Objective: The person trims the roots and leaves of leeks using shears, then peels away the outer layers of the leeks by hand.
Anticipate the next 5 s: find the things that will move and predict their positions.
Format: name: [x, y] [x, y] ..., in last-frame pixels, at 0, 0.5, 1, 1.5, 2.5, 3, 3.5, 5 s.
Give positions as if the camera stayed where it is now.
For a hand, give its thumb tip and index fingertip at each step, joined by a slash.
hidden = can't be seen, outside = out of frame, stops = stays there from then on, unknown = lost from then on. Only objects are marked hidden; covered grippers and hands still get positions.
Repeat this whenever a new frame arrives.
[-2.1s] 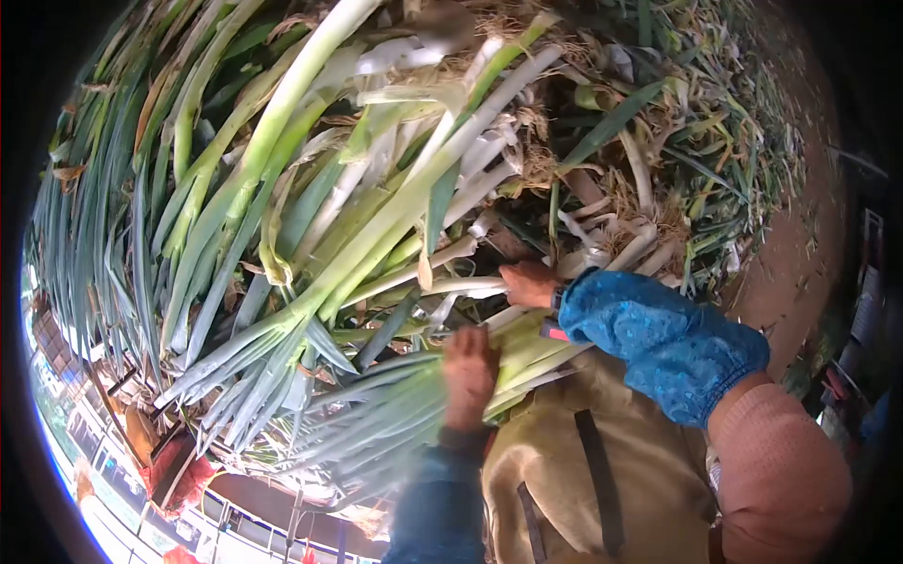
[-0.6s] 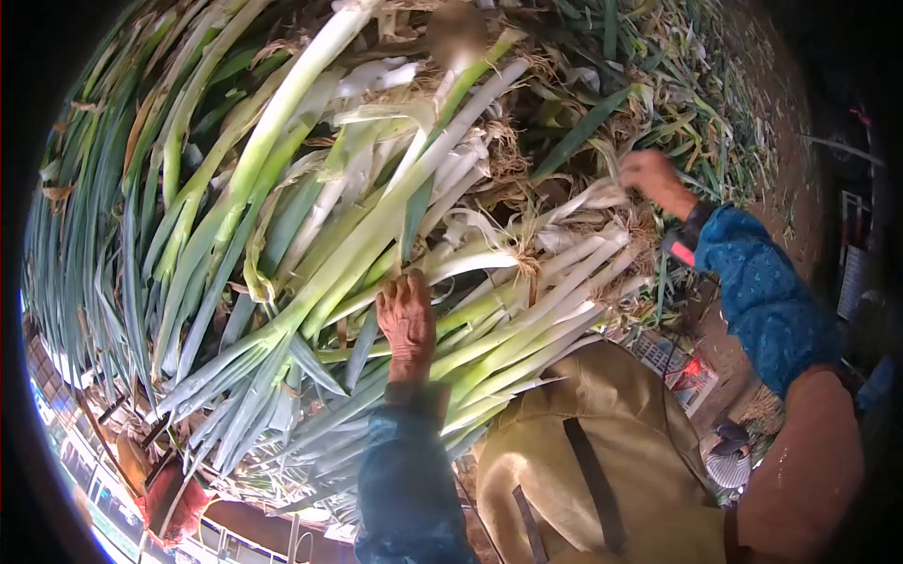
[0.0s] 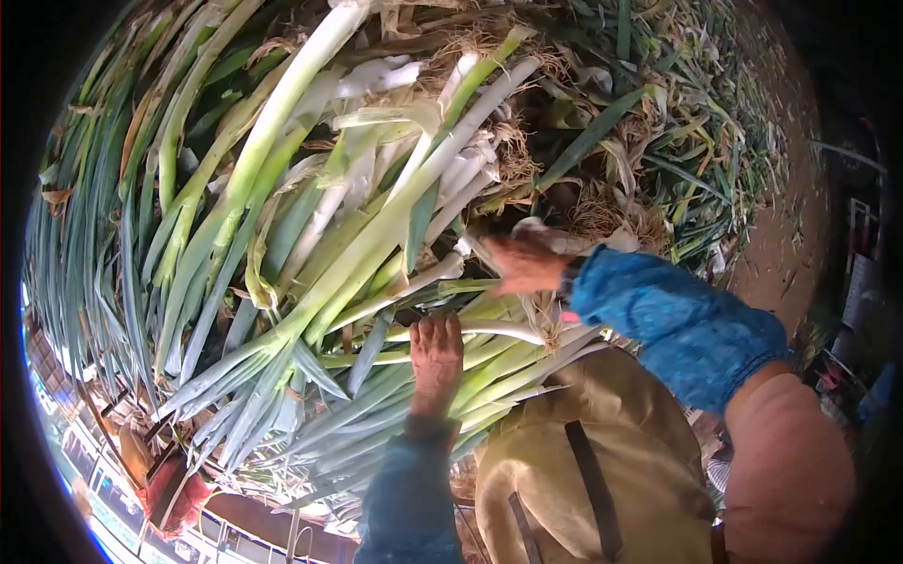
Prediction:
slender leek with curved white stem: [466, 327] [480, 285] [504, 298] [521, 318] [535, 387] [539, 377] [545, 363] [549, 344]
left hand: [453, 334]/[449, 316] [453, 304]/[452, 286] [493, 318]/[478, 291] [513, 335]/[483, 316] [519, 391]/[502, 367] [521, 384]/[502, 363] [522, 374]/[498, 334] [527, 372]/[495, 343]
right hand: [500, 295]/[494, 240] [639, 161]/[624, 153] [556, 246]/[574, 244] [610, 245]/[607, 238] [581, 266]/[587, 225] [634, 222]/[622, 213] [596, 279]/[588, 265] [711, 163]/[710, 160]

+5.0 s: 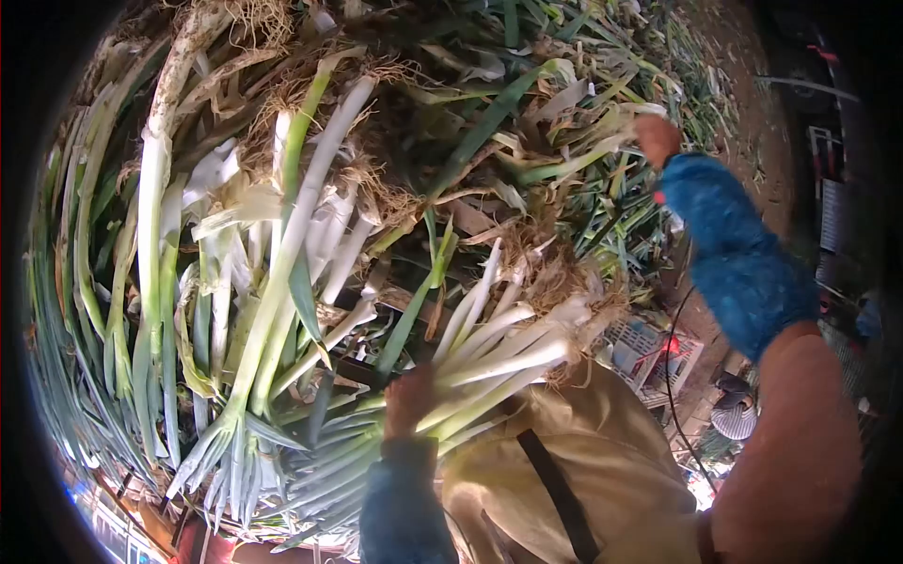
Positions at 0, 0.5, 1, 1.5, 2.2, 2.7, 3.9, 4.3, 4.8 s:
slender leek with curved white stem: [473, 372] [453, 377] [354, 409] [354, 409] [354, 409] [354, 409] [354, 409] [354, 409] hidden
long pale leek with fanned leaves: [286, 261] [286, 261] [286, 261] [335, 312] [332, 292] [346, 279] [366, 299] [366, 305] [384, 310]
thin white-stemmed leek: [278, 233] [278, 233] [278, 233] [284, 278] [295, 259] [315, 252] [356, 252] [356, 253] [370, 269]
left hand: [461, 399]/[426, 374] [462, 394]/[425, 376] [300, 404]/[252, 386] [300, 416]/[292, 404] [282, 389]/[260, 368] [307, 387]/[281, 364] [333, 393]/[306, 364] [330, 394]/[304, 364] [355, 416]/[330, 379]
right hand: [637, 130]/[636, 126] [599, 194]/[602, 195] [387, 327]/[359, 308] [383, 346]/[374, 332] [396, 313]/[387, 301] [513, 198]/[492, 114] [398, 221]/[410, 201] [600, 135]/[584, 117] [395, 338]/[393, 337]

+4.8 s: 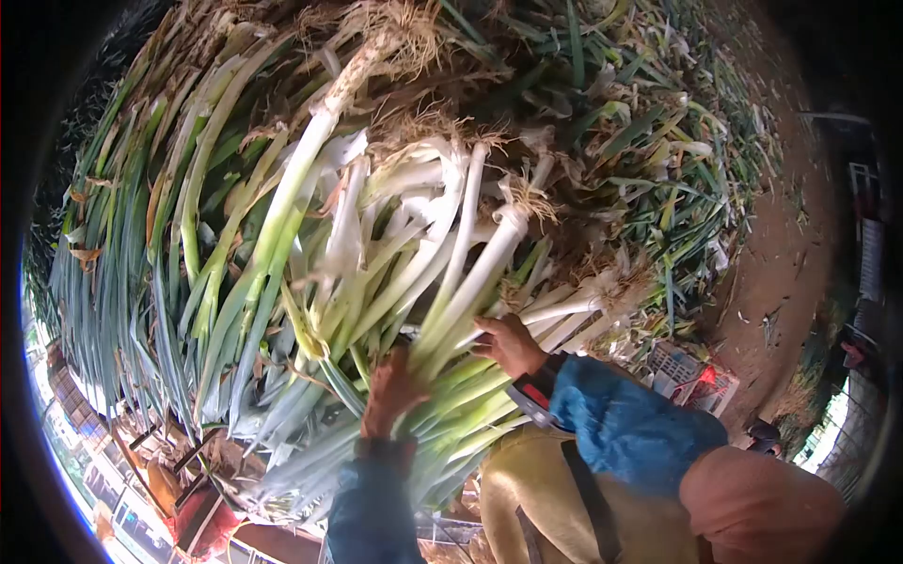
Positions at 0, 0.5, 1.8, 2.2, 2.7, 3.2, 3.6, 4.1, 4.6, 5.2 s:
long pale leek with fanned leaves: [463, 299] [514, 333] [525, 324] [526, 329] [517, 334] [517, 334] [517, 334] [517, 334] [517, 334] hidden
thin white-stemmed leek: [457, 261] [524, 299] [533, 280] [529, 286] [519, 297] stops
left hand: [423, 389]/[406, 352] [453, 413]/[445, 366] [478, 390]/[468, 350] [476, 387]/[467, 348] [483, 385]/[468, 349] [478, 385]/[465, 353] [489, 376]/[472, 344] [487, 390]/[461, 351] [488, 395]/[460, 354] [494, 413]/[466, 376]
right hand: [477, 316]/[473, 318] [607, 282]/[615, 260] [656, 169]/[659, 172] [709, 148]/[710, 139] [676, 141]/[665, 124] [347, 345]/[330, 339] [685, 127]/[678, 125] [398, 353]/[355, 354] [633, 182]/[616, 174] [430, 362]/[415, 361]

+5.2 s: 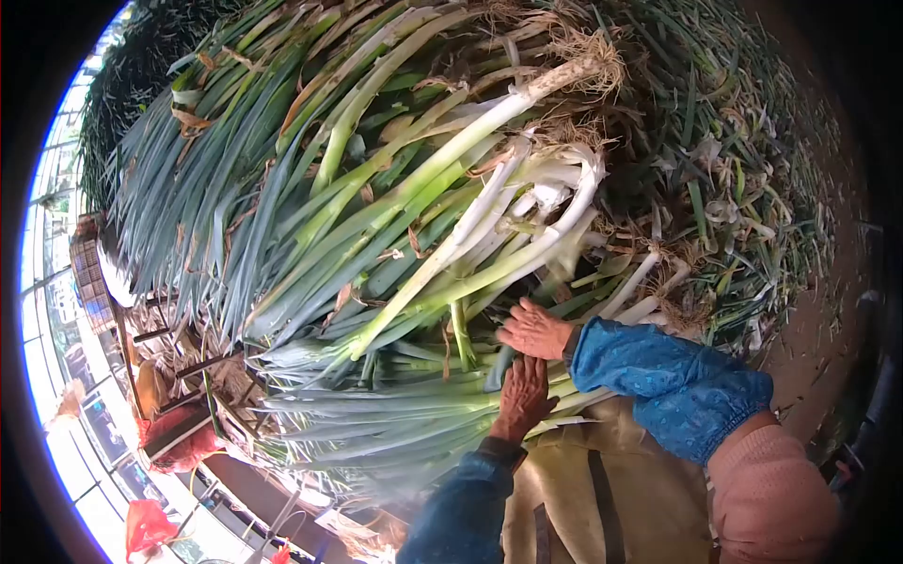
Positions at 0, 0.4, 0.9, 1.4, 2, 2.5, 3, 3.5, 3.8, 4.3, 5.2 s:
straight leek with loose white skin: [451, 247] [451, 247] [485, 273] [504, 342] [492, 362] [472, 370] [484, 364] [510, 360] [545, 349] [549, 365] [581, 342]
long white strip of leek skin: hidden hidden hidden hidden hidden [535, 298] [205, 325] [493, 132] stops
left hand: [555, 403]/[542, 361] [425, 311]/[407, 295] [446, 339]/[436, 329] [457, 369]/[451, 355] [556, 352]/[547, 336] [520, 315]/[523, 325] [237, 343]/[238, 346] [463, 320]/[446, 274] [492, 363]/[486, 346] [485, 364]/[486, 363] [371, 209]/[362, 195]
right hand: [520, 337]/[505, 332] [802, 244]/[801, 241] [548, 218]/[506, 170] [597, 299]/[602, 283] [609, 333]/[607, 312] [616, 352]/[611, 333] [623, 347]/[628, 330] [659, 354]/[663, 336] [681, 348]/[684, 328] [689, 364]/[691, 342] [706, 368]/[706, 356]

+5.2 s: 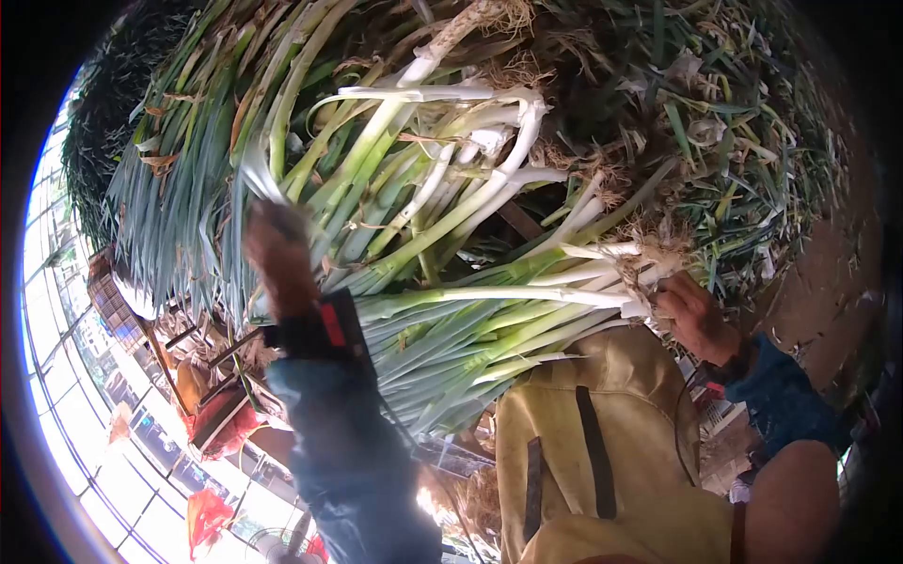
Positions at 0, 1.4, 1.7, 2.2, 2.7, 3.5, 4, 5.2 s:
leek with bent white stem: [477, 202] [470, 203] [496, 262] [513, 275] [525, 272] [464, 264] [464, 264] hidden
thick leek with bushy roots: [378, 124] [378, 124] [378, 124] [378, 124] [378, 124] [402, 156] [427, 211] [442, 294]
long white strip of leek skin: [420, 93] [420, 93] [420, 93] [420, 93] [493, 101] hidden hidden hidden
left hand: [296, 207]/[287, 197] [442, 251]/[438, 232] [466, 284]/[457, 269] [499, 309]/[475, 303] [502, 314]/[479, 306] [350, 220]/[344, 201] [390, 229]/[389, 219] [430, 299]/[429, 295]
right hand: [666, 312]/[662, 301] [497, 187]/[489, 175] [523, 250]/[520, 243] [529, 201]/[527, 159] [707, 76]/[708, 74] [494, 120]/[480, 107] [484, 205]/[501, 184] [513, 279]/[498, 260]

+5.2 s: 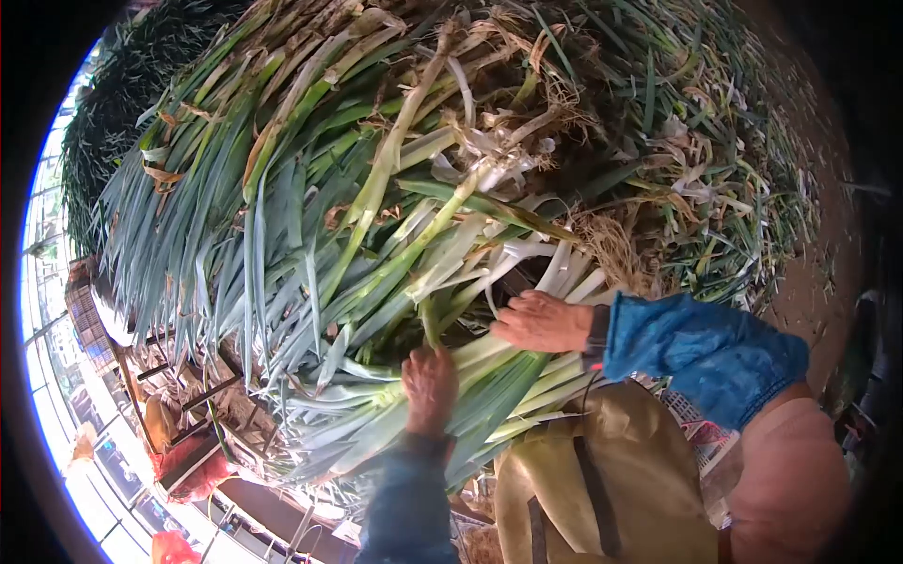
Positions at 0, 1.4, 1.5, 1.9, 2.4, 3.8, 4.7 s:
slim leek with bright white stem: hidden [438, 248] [438, 248] [445, 234] [449, 281] [530, 328] [507, 312]
yellow-green leek: [427, 235] [427, 235] [427, 235] [427, 235] [427, 235] [439, 206] [455, 213]
left hand: [443, 361]/[441, 357] [426, 310]/[399, 287] [429, 309]/[400, 283] [433, 302]/[406, 289] [429, 314]/[422, 309] [462, 347]/[460, 332] [408, 279]/[410, 271]
right hand: [535, 342]/[520, 323] [500, 232]/[520, 188] [482, 216]/[497, 186] [672, 129]/[666, 125] [495, 243]/[479, 226] [516, 167]/[512, 127] [541, 162]/[530, 157]

